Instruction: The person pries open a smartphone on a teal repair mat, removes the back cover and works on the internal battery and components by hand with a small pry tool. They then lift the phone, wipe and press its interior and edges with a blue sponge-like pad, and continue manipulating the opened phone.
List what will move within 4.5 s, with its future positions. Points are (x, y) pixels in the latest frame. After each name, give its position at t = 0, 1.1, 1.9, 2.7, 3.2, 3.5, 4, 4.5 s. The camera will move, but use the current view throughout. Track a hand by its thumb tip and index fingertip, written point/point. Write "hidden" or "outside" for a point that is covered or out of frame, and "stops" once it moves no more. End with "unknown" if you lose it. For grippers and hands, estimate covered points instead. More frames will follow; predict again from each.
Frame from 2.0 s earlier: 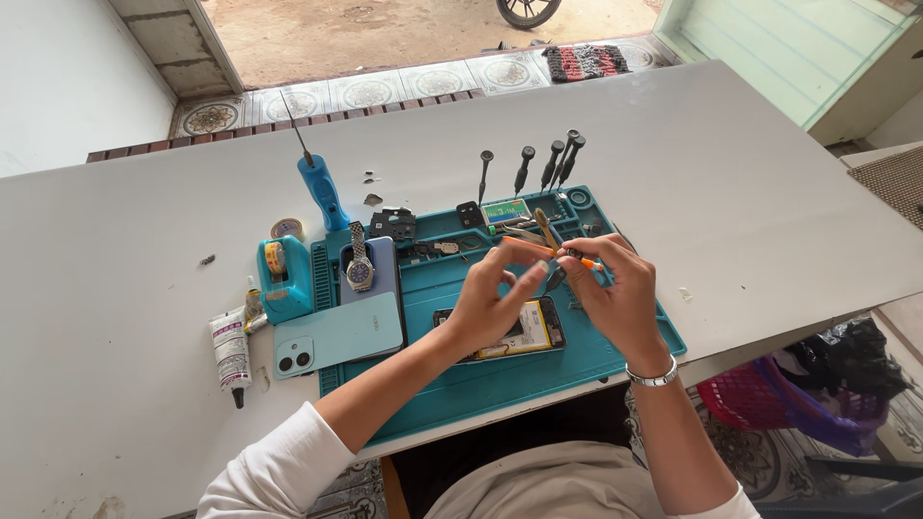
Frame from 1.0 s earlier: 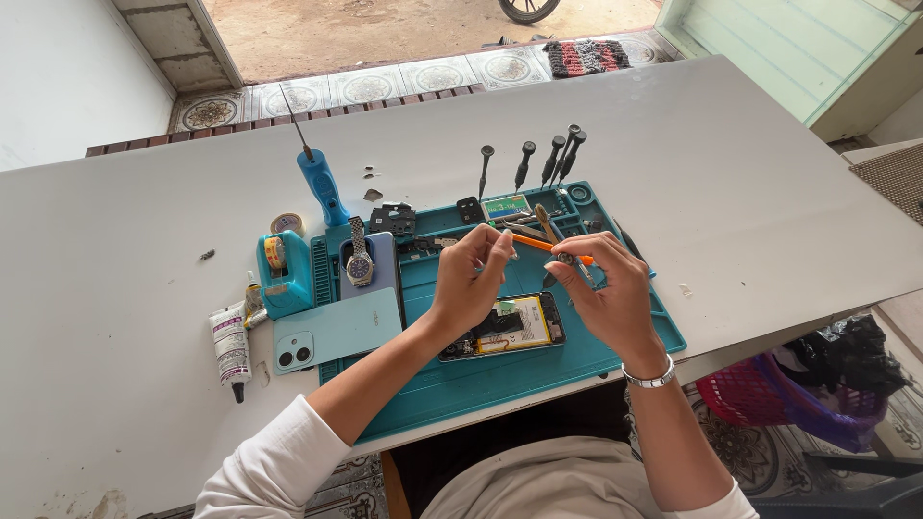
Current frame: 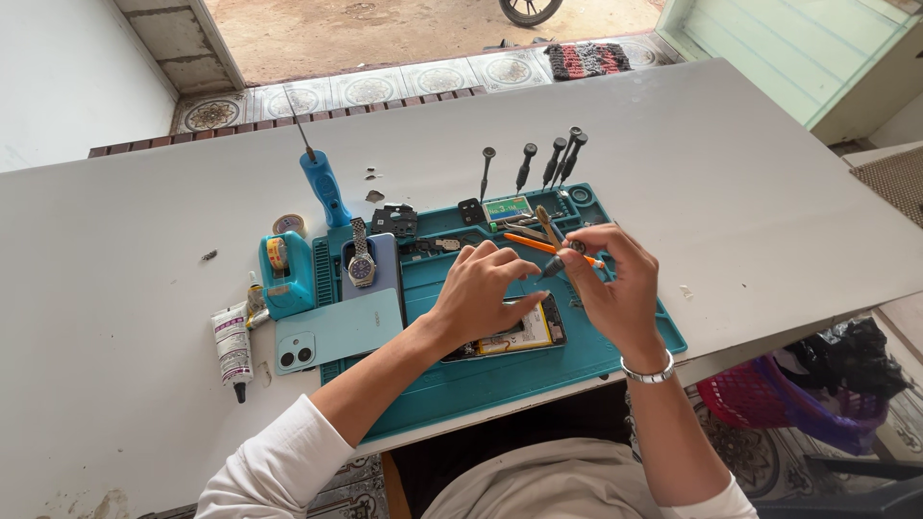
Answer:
blue rotary tool with metal tip: (325, 187) (325, 187) (325, 187) (325, 187) (325, 187) (325, 187) (325, 187) (276, 212)
slim dark pry tool: (558, 261) (530, 227) (510, 227) hidden hidden hidden hidden hidden
left hand: (545, 299)/(535, 277) (465, 224)/(456, 233) (424, 225)/(413, 239) unknown
right hand: (560, 253)/(569, 240) (524, 239)/(530, 229) (503, 243)/(530, 245) (415, 431)/(414, 376) (358, 462)/(367, 449) (315, 410)/(354, 383) (350, 484)/(359, 457) (374, 500)/(365, 475)

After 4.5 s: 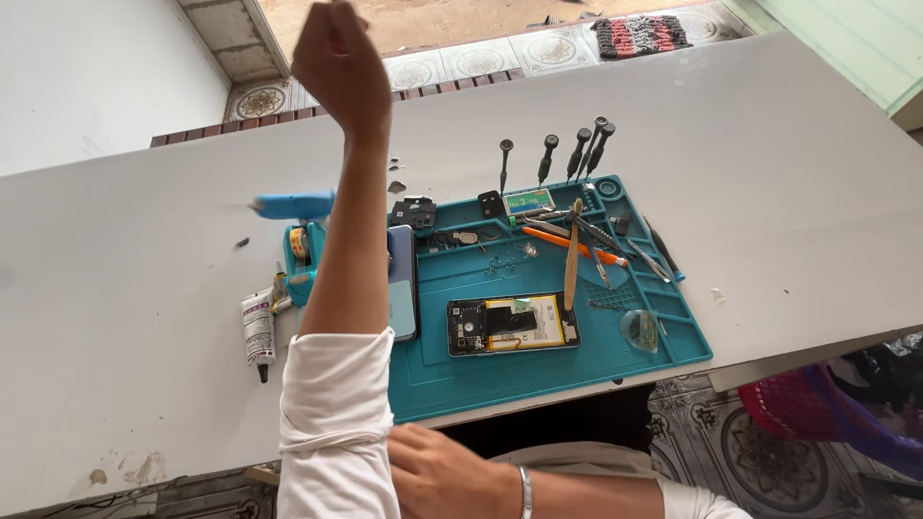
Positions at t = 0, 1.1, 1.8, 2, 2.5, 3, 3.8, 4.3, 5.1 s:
opened smartphone with exposed battery: (513, 323) (513, 323) (513, 323) (513, 323) (513, 323) (513, 323) (517, 322) (517, 331) (506, 296)
blue rotary tool with metal tip: (296, 205) (276, 223) (285, 173) (315, 167) (322, 177) stops
left hand: outside/(359, 21) (260, 182)/(196, 214) (285, 156)/(241, 127) (321, 159)/(299, 131) (340, 175)/(304, 142) (355, 183)/(285, 155) (525, 370)/(490, 303) (523, 371)/(510, 299) (517, 321)/(528, 259)
right hand: (386, 481)/(378, 457) (424, 422)/(435, 416) (427, 413)/(441, 410) (429, 415)/(444, 410) (427, 418)/(442, 415) (433, 417)/(447, 414) (540, 351)/(549, 285) (531, 381)/(554, 300) (519, 356)/(546, 300)

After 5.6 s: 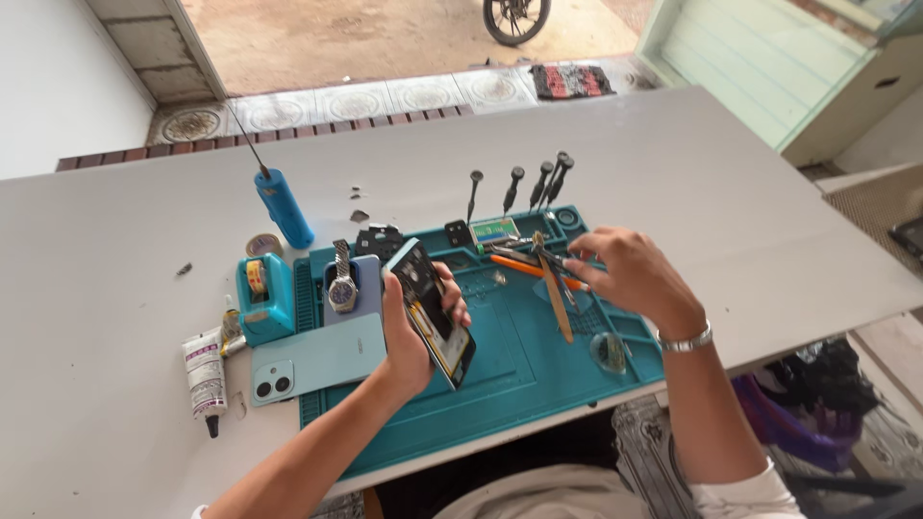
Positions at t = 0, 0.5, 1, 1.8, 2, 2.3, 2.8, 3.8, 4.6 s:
opened smartphone with exposed battery: (430, 313) (422, 314) (418, 313) (443, 309) (445, 309) (459, 326) (460, 331) (422, 330) (410, 301)
small metal SIM ejector pin: (499, 278) (499, 278) (499, 278) (499, 278) (499, 278) (499, 278) (499, 278) (499, 278) (489, 255)
left hand: (383, 273)/(445, 282) (366, 277)/(445, 285) (359, 276)/(439, 282) (402, 273)/(432, 286) (415, 276)/(434, 287) (458, 292)/(457, 300) (434, 290)/(473, 294) (373, 265)/(410, 290) (399, 272)/(393, 271)
right hand: (565, 265)/(570, 252) (534, 227)/(561, 243) (539, 271)/(573, 281) (552, 319)/(549, 292) (548, 303)/(559, 300) (543, 301)/(560, 297) (537, 293)/(551, 291) (497, 277)/(500, 269) (490, 258)/(493, 255)

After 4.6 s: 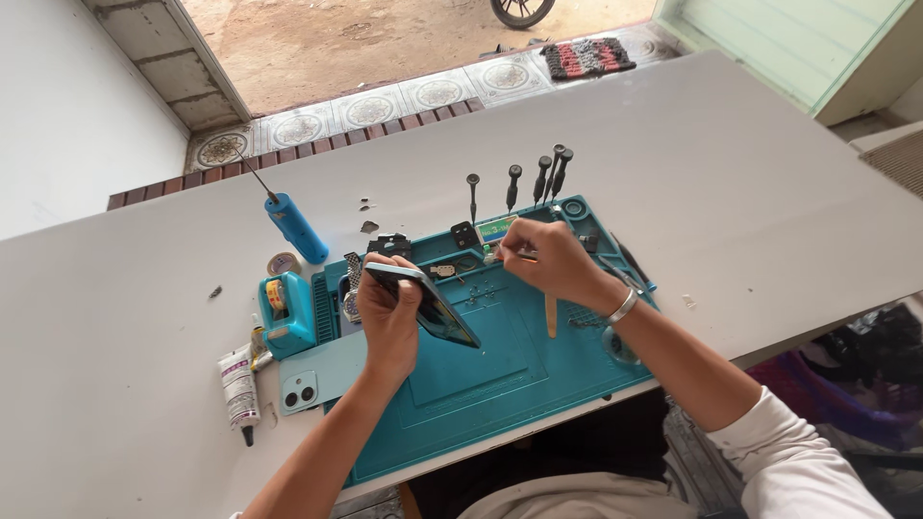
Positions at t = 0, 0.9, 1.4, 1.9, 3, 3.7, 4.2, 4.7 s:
small metal SIM ejector pin: (496, 254) (458, 276) (462, 275) (466, 275) (469, 281) (473, 275) stops
left hand: (411, 277)/(406, 276) (412, 271)/(422, 273) (412, 269)/(423, 272) (414, 271)/(424, 274) (456, 300)/(451, 292) (456, 292)/(455, 286) (457, 293)/(436, 264) (463, 296)/(441, 266)
right hand: (503, 254)/(506, 251) (471, 284)/(463, 274) (473, 282)/(471, 278) (471, 283)/(473, 281) (469, 294)/(477, 294) (477, 279)/(485, 291) (476, 283)/(482, 290) (481, 276)/(486, 292)

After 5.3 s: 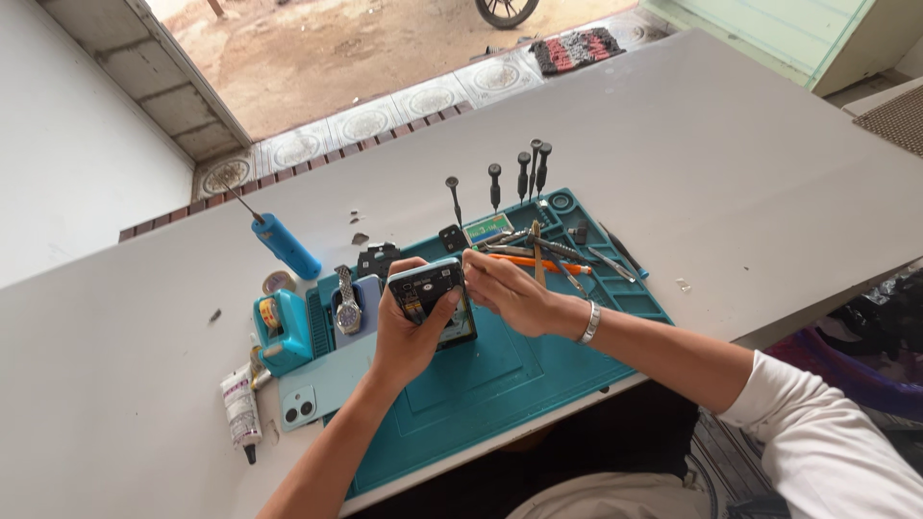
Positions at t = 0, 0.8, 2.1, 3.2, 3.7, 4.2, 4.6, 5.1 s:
left hand: (454, 295)/(437, 275) (449, 290)/(448, 290) (456, 320)/(466, 300) (460, 321)/(477, 307) (466, 326)/(487, 315) (460, 321)/(479, 310) (461, 324)/(480, 313) (462, 325)/(480, 319)
right hand: (466, 271)/(474, 289) (477, 264)/(484, 265) (463, 286)/(478, 295) (464, 273)/(470, 299) (472, 282)/(460, 298) (467, 290)/(486, 314) (465, 285)/(484, 318) (475, 246)/(500, 276)

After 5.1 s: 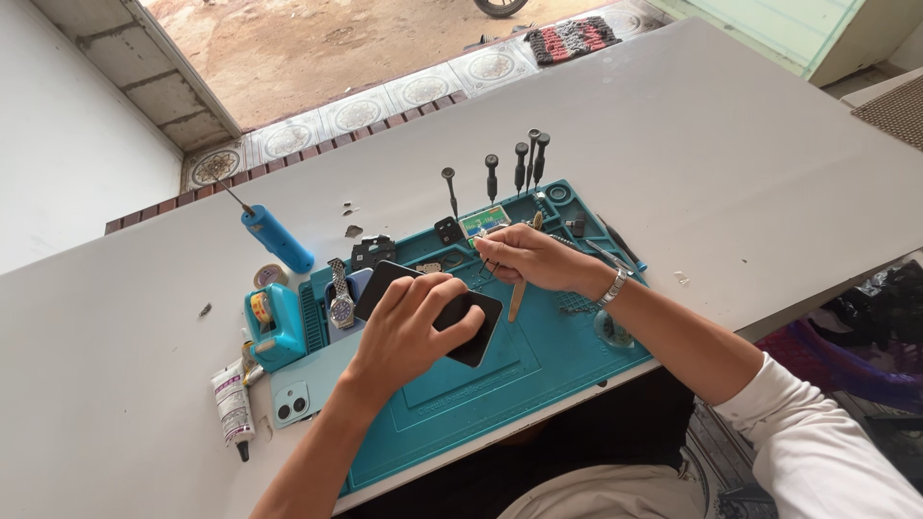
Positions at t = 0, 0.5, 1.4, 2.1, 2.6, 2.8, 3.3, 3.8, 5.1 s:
opened smartphone with exposed battery: (428, 313) (431, 315) (432, 314) (424, 305) (385, 309) (387, 311) (398, 308) (422, 301) (424, 297)
small SIM card tray: (480, 235) (481, 236) (475, 242) (476, 302) (476, 345) (478, 356) (484, 348) stops
left hand: (458, 319)/(476, 313) (459, 321)/(476, 312) (461, 324)/(477, 313) (443, 308)/(427, 272) (359, 264)/(389, 245) (369, 266)/(393, 254) (393, 269)/(388, 259) (435, 273)/(402, 255) (397, 264)/(411, 263)
right hand: (471, 238)/(496, 269) (473, 225)/(499, 257) (466, 250)/(499, 273) (481, 317)/(491, 316) (478, 343)/(497, 346) (482, 353)/(500, 344) (465, 282)/(492, 284) (471, 264)/(485, 268) (543, 238)/(549, 226)

